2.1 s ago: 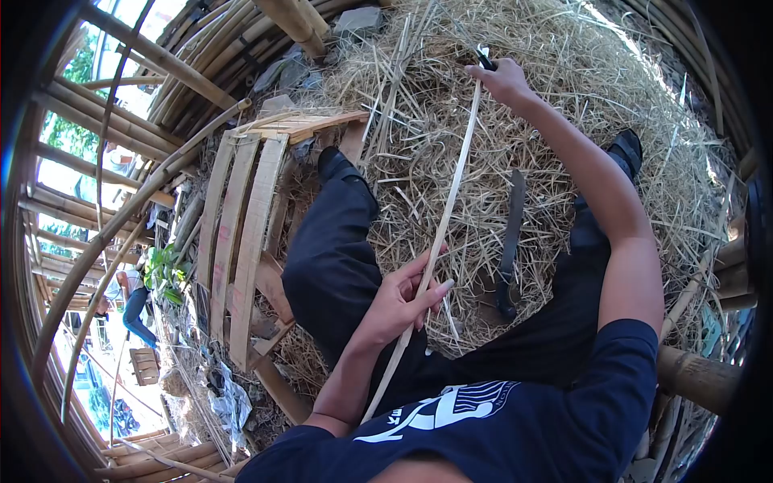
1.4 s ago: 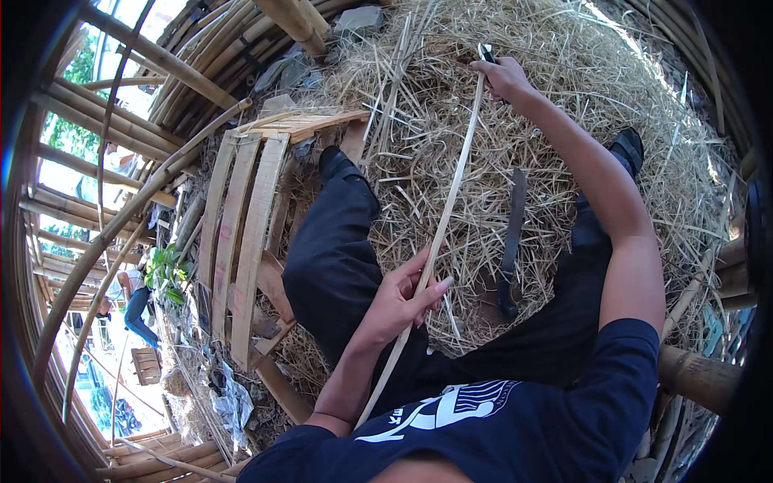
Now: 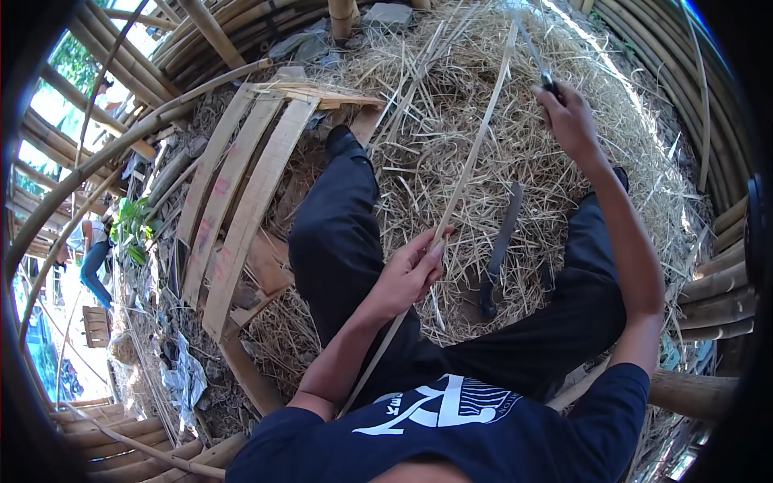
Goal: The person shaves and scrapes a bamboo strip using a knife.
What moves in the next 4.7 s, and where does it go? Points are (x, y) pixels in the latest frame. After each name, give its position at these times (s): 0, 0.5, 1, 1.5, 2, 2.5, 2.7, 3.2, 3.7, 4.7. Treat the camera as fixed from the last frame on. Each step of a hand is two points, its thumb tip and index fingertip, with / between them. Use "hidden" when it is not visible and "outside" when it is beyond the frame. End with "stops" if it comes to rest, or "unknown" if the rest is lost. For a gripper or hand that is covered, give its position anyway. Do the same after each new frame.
long thin bamboo strip: (447, 215) (430, 218) (425, 219) (429, 224) (427, 229) (432, 230) (433, 226) (429, 222) (434, 223) (433, 235)
black-handled knife: (539, 63) (450, 193) (445, 194) (441, 203) (442, 203) (509, 96) (549, 102) (485, 129) (454, 177) (467, 163)
left hand: (442, 250)/(453, 231) (430, 242)/(440, 223) (427, 235)/(436, 226) (432, 238)/(436, 218) (432, 241)/(437, 222) (429, 253)/(437, 233) (432, 260)/(440, 239) (429, 253)/(429, 225) (432, 255)/(426, 224) (436, 254)/(434, 225)
right hand: (539, 88)/(540, 105) (471, 212)/(496, 208) (467, 206)/(482, 203) (464, 212)/(478, 211) (463, 208)/(476, 204) (525, 128)/(530, 143) (557, 118)/(563, 136) (502, 143)/(517, 158) (475, 184)/(491, 190) (487, 166)/(503, 166)

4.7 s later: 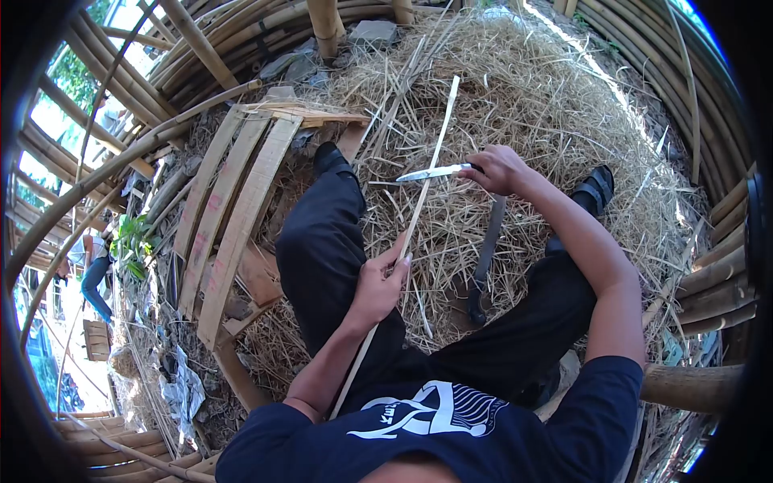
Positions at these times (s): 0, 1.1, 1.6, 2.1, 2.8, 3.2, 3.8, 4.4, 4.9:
long thin bamboo strip: (407, 242) (410, 248) (411, 251) (409, 256) (416, 254) (421, 252) (427, 245) (414, 235) (417, 237)
black-handled knife: (442, 171) (446, 175) (435, 192) (447, 186) (476, 151) (462, 160) (464, 134) (435, 170) (449, 167)
left hand: (410, 259)/(409, 232) (409, 277)/(409, 255) (409, 272)/(416, 259) (408, 272)/(419, 263) (412, 279)/(421, 268) (418, 281)/(422, 263) (429, 271)/(419, 247) (420, 236)/(426, 244) (421, 239)/(421, 248)
right hand: (461, 172)/(478, 172) (460, 181)/(483, 191) (451, 196)/(468, 202) (459, 189)/(484, 192) (490, 161)/(513, 177) (471, 175)/(496, 186) (458, 162)/(470, 176) (451, 193)/(467, 195) (470, 181)/(486, 183)

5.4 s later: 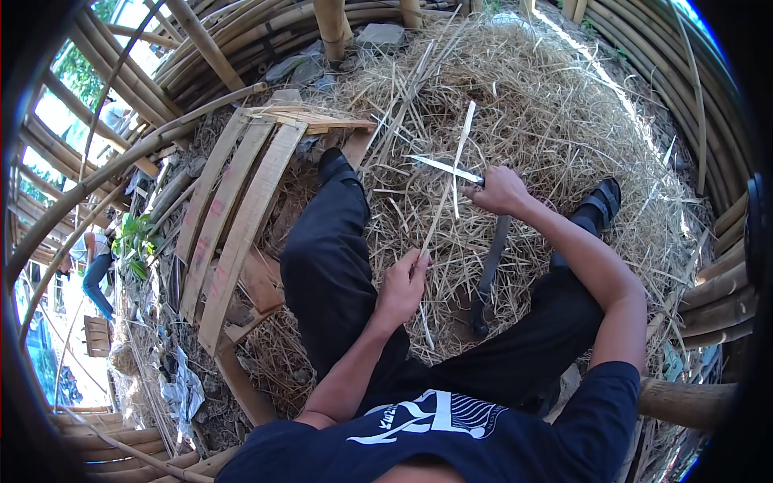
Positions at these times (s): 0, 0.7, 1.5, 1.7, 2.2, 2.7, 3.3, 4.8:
long thin bamboo strip: (422, 254) (430, 259) (444, 275) (443, 274) (426, 269) (426, 267) (427, 270) (420, 268)
black-handled knife: (457, 171) (462, 175) (501, 182) (500, 183) (466, 185) (449, 217) (477, 192) (445, 234)
left hand: (426, 256)/(426, 264) (432, 262)/(428, 271) (446, 278)/(438, 287) (445, 277)/(440, 287) (426, 276)/(427, 286) (426, 272)/(427, 273) (426, 273)/(427, 276) (423, 272)/(423, 279)
right hand: (467, 190)/(496, 196) (494, 182)/(500, 181) (530, 185)/(535, 183) (529, 185)/(534, 184) (481, 210)/(496, 209) (472, 224)/(479, 222) (491, 201)/(504, 203) (473, 222)/(491, 220)

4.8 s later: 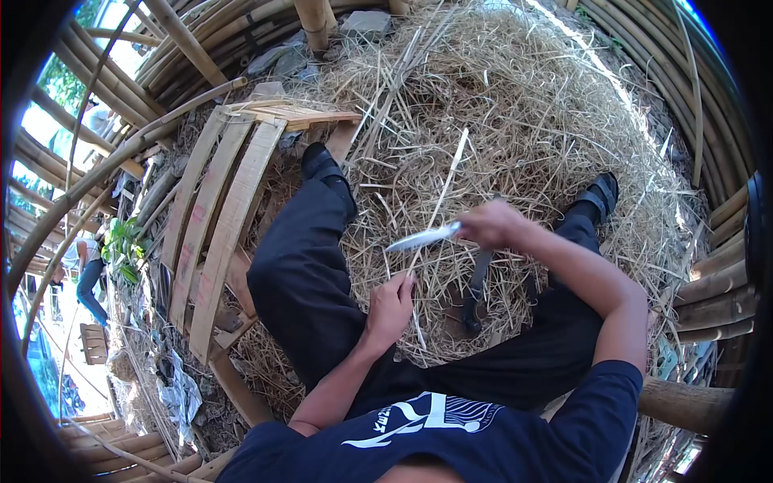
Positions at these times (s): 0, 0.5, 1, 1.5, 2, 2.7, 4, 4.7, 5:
long thin bamboo strip: (408, 273) (407, 271) (410, 269) (423, 269) (415, 267) (418, 273) (415, 270) (414, 272) (412, 277)
black-handled knife: (435, 234) (430, 220) (463, 180) (486, 167) (464, 180) (452, 195) (445, 191) stops
left hand: (411, 277)/(411, 283) (408, 275)/(411, 279) (410, 274)/(411, 277) (419, 274)/(419, 278) (421, 273)/(417, 267) (421, 280)/(417, 258) (402, 220)/(393, 218) (376, 198)/(360, 188) (395, 194)/(386, 188)
right hand: (464, 222)/(483, 219) (447, 226)/(464, 233) (472, 186)/(488, 212) (495, 175)/(513, 174) (478, 189)/(499, 208) (451, 206)/(458, 221) (438, 214)/(444, 223) stops

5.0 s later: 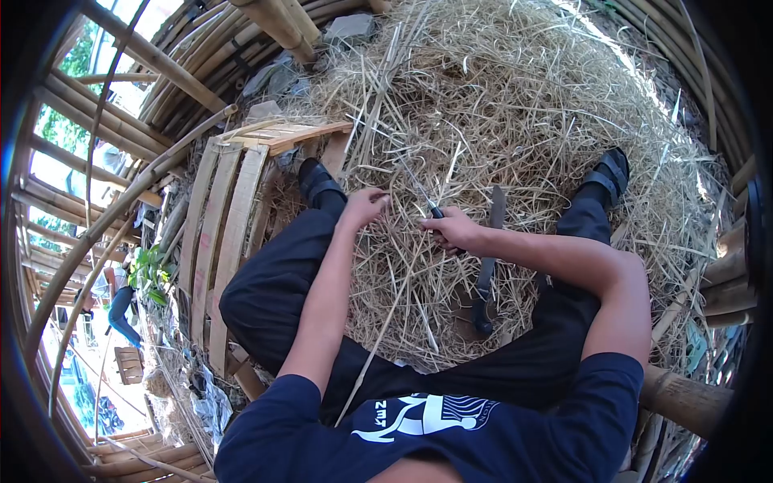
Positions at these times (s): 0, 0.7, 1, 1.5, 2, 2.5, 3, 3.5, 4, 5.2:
long thin bamboo strip: (403, 286) (398, 277) (393, 279) (301, 288) (188, 174) (120, 170) (147, 198) (153, 214) (153, 237) (176, 206)
black-handled knife: (426, 198) (426, 182) (437, 151) (348, 209) (298, 160) (341, 181) (437, 230) (420, 234) (414, 230) (425, 226)
left hand: (386, 200)/(379, 195) (406, 244)/(404, 243) (395, 339)/(389, 309) (287, 317)/(292, 286) (114, 220)/(71, 223) (54, 157)/(83, 118) (70, 189)/(106, 148) (73, 206)/(110, 189) (67, 233)/(107, 217) (78, 205)/(116, 195)
right hand: (421, 222)/(430, 232) (416, 203)/(423, 217) (431, 177)/(428, 185) (375, 230)/(377, 199) (320, 190)/(336, 182) (349, 207)/(361, 202) (430, 250)/(439, 252) (414, 245)/(416, 255) (409, 243)/(415, 247) (420, 241)/(427, 247)

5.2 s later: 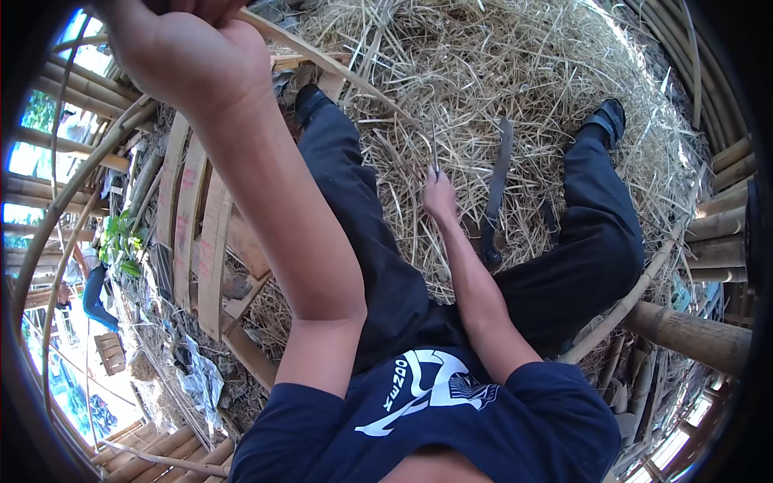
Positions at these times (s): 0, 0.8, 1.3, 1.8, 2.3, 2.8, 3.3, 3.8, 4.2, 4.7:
long thin bamboo strip: (245, 14) (258, 14) (253, 13) (302, 10) (301, 21) (301, 33) (306, 42) (306, 60) (313, 51) (304, 51)
black-handled knife: (435, 153) (421, 122) (443, 141) (428, 154) (429, 139) (429, 157) (424, 165) (445, 127) (429, 162) (424, 176)
right hand: (431, 167)/(436, 176) (426, 144)/(422, 154) (434, 151)/(424, 167) (431, 170)/(422, 184) (422, 165)/(426, 167) (427, 164)/(421, 174) (419, 178)/(424, 186) (423, 154)/(425, 155) (427, 172)/(421, 187) (423, 183)/(426, 192)

